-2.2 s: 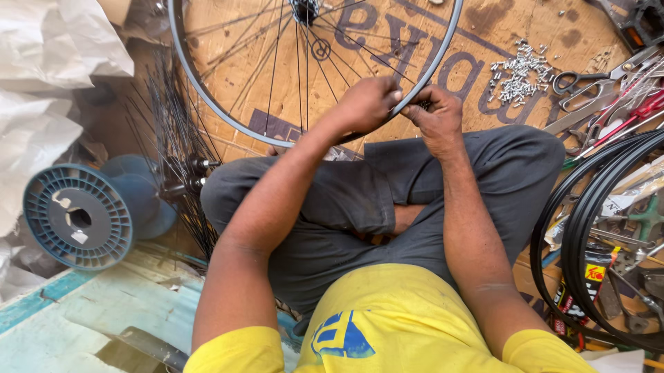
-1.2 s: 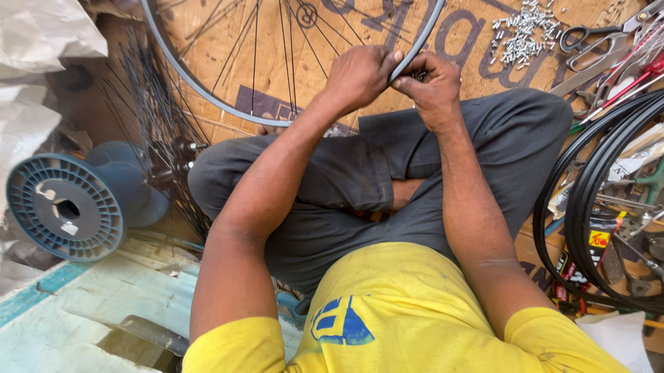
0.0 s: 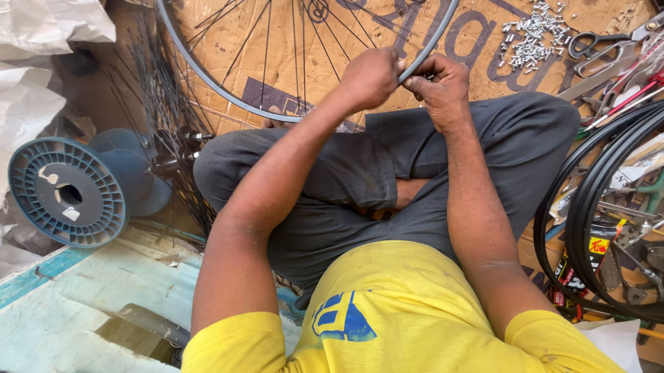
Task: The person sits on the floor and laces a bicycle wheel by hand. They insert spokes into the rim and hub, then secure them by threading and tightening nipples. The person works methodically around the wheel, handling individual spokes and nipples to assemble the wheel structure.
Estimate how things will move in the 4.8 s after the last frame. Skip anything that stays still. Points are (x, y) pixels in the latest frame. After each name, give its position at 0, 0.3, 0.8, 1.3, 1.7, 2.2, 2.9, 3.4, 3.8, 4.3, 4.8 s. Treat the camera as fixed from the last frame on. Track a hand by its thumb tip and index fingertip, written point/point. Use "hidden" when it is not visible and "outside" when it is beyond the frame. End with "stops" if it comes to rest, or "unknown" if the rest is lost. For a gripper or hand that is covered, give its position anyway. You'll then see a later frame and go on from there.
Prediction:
bicycle wheel with grey rim and black spokes: (305, 23) (304, 25) (305, 29) (315, 46) (300, 40) (298, 43) (299, 41) (299, 43) (298, 45) (296, 27) (296, 18)
handful of silver spoke nipples: (430, 78) (457, 70) (453, 82) (430, 91) (425, 90) (417, 88) (416, 86) (414, 85) hidden hidden hidden
left hand: (406, 58)/(396, 69) (409, 56)/(402, 68) (398, 67)/(382, 88) (371, 59)/(365, 72) (387, 64)/(378, 60) (385, 60)/(376, 52) (382, 59)/(377, 53) (382, 57)/(374, 53) (381, 58)/(377, 54) (379, 52)/(366, 47) (391, 54)/(376, 71)
right hand: (404, 78)/(410, 73) (465, 57)/(464, 50) (454, 57)/(456, 52) (429, 66)/(433, 68) (412, 93)/(412, 87) (396, 82)/(401, 80) (397, 78)/(400, 76) (390, 81)/(398, 81) (390, 80)/(400, 76) (389, 79)/(396, 73) (389, 78)/(394, 74)

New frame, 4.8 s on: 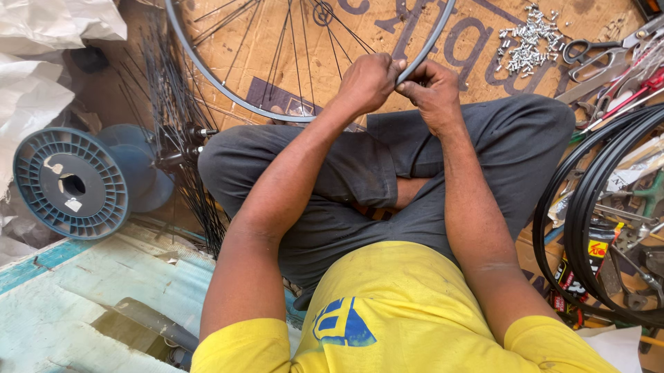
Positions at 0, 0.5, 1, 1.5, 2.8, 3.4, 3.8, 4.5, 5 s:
bicycle wheel with grey rim and black spokes: (308, 23) (308, 16) (309, 18) (308, 25) (318, 26) (323, 32) (328, 17) outside outside
left hand: (402, 60)/(386, 77) (400, 65)/(390, 73) (400, 60)/(385, 76) (396, 68)/(391, 76) (399, 83)/(391, 87) (388, 94)/(369, 99) (376, 62)/(366, 51) outside outside
right hand: (399, 84)/(404, 81) (402, 80)/(408, 77) (405, 76)/(411, 73) (404, 76)/(410, 74) (461, 50)/(463, 43) (459, 47)/(463, 43) (457, 49)/(462, 48) (452, 48)/(457, 48) (443, 53)/(450, 54)

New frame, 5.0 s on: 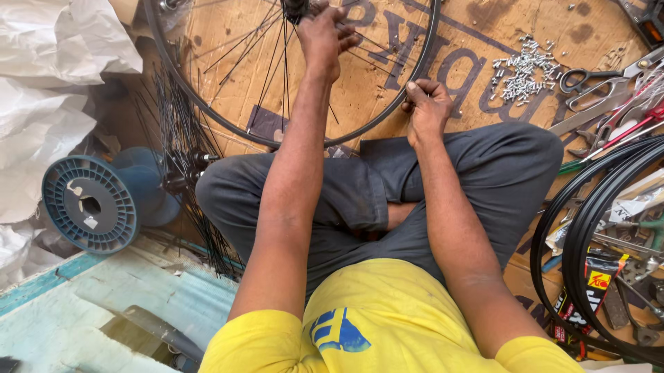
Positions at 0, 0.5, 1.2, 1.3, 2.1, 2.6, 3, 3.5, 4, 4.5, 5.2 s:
bicycle wheel with grey rim and black spokes: (293, 26) (289, 30) (284, 18) (281, 20) (283, 28) (287, 28) (291, 42) (286, 64) (276, 76) stops
handful of silver spoke nipples: hidden hidden (422, 95) (421, 95) hidden hidden hidden hidden (397, 104) stops
left hand: (336, 10)/(339, 8) (328, 28)/(333, 28) (340, 39)/(322, 45) (341, 21)/(325, 20) (328, 26)/(316, 19) (313, 36)/(322, 41) (332, 75)/(334, 83) (373, 88)/(362, 83) (365, 80)/(357, 73) stops
right hand: (411, 83)/(417, 84) (408, 86)/(415, 86) (404, 85)/(410, 85) (404, 85)/(411, 84) (405, 88)/(412, 87) (408, 86)/(415, 86) (411, 80)/(416, 81) (411, 87)/(417, 83) (377, 96)/(382, 95) (372, 98)/(376, 99) (370, 99)/(380, 98)

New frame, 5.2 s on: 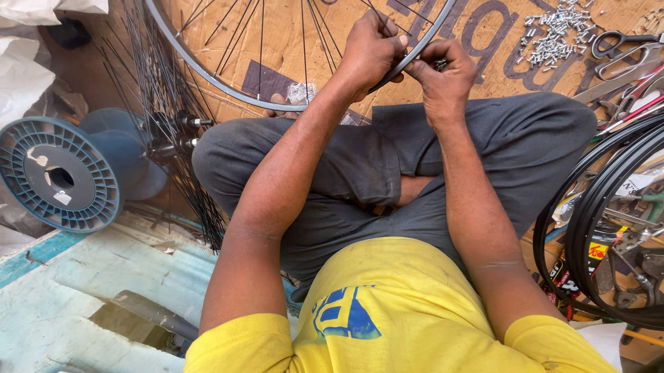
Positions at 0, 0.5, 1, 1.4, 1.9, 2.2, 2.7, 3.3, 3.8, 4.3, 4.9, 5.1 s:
bicycle wheel with grey rim and black spokes: (299, 21) (298, 9) (296, 10) (298, 5) outside outside outside outside (306, 1) (314, 12) (291, 18) (296, 19)
handful of silver spoke nipples: (440, 64) (439, 61) (435, 62) (432, 63) (429, 65) (430, 66) (441, 60) (453, 54) hidden hidden hidden hidden
left hand: (404, 35)/(394, 31) (405, 36)/(389, 33) (408, 41)/(395, 45) (409, 39)/(395, 47) (410, 43)/(397, 48) (408, 42)/(396, 49) (406, 47)/(393, 53) (403, 50)/(389, 64) (388, 64)/(378, 72) (356, 70)/(350, 62) (391, 54)/(380, 44) (395, 53)/(382, 43)
right hand: (407, 60)/(421, 59) (409, 57)/(417, 50) (411, 58)/(415, 56) (411, 61)/(414, 58) (405, 66)/(411, 59) (406, 65)/(411, 60) (418, 63)/(421, 55) (467, 41)/(467, 25) (464, 31)/(459, 25) (450, 34)/(443, 33) (408, 81)/(406, 73) (410, 73)/(414, 68)

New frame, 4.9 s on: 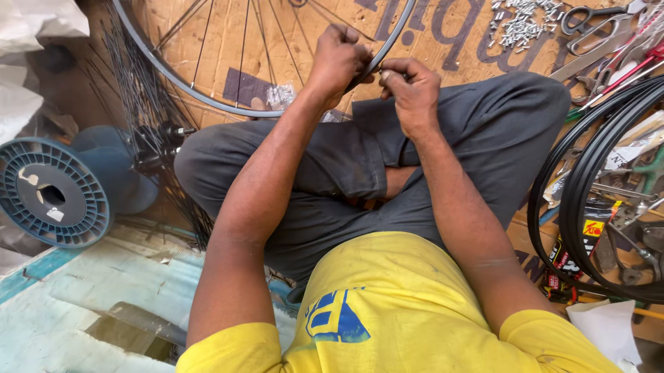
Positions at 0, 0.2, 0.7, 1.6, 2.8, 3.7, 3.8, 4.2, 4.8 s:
bicycle wheel with grey rim and black spokes: (264, 21) (269, 21) (270, 23) (269, 12) (272, 1) outside outside outside outside
handful of silver spoke nipples: hidden hidden hidden hidden (424, 54) (438, 45) (435, 48) hidden hidden
left hand: (368, 48)/(356, 39) (371, 47)/(358, 38) (368, 47)/(358, 39) (368, 45)/(355, 40) (379, 51)/(372, 58) (369, 69)/(358, 74) (366, 73)/(357, 77) (363, 62)/(344, 54) outside
right hand: (387, 74)/(385, 65) (389, 66)/(391, 60) (378, 65)/(384, 63) (374, 64)/(384, 57) (432, 35)/(431, 24) (452, 16)/(449, 14) (448, 19)/(449, 13) (429, 17)/(435, 16) (423, 19)/(430, 19)

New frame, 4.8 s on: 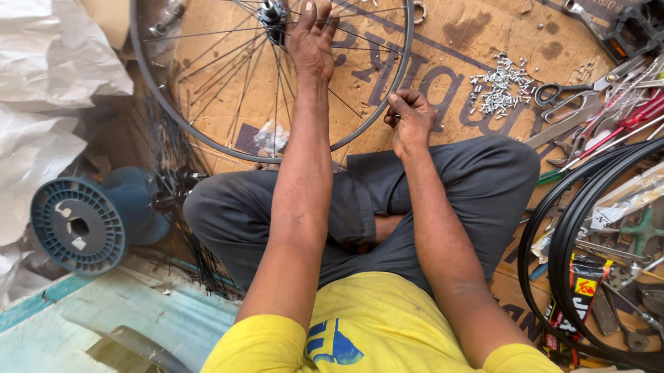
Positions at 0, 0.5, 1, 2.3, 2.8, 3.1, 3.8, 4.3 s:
bicycle wheel with grey rim and black spokes: (272, 29) (271, 32) (273, 46) (260, 94) (258, 82) (259, 78) (261, 75) (260, 84)
left hand: (307, 11)/outside (306, 22)/(311, 25) (298, 62)/(316, 62) (342, 105)/(334, 103) (342, 105)/(335, 101) (343, 104)/(335, 100) (343, 105)/(334, 102) (343, 104)/(328, 99)
right hand: (392, 96)/(398, 97) (388, 95)/(394, 96) (392, 94)/(397, 95) (346, 129)/(348, 129) (351, 124)/(352, 124) (348, 125)/(350, 126) (346, 127)/(352, 123) (347, 121)/(354, 120)

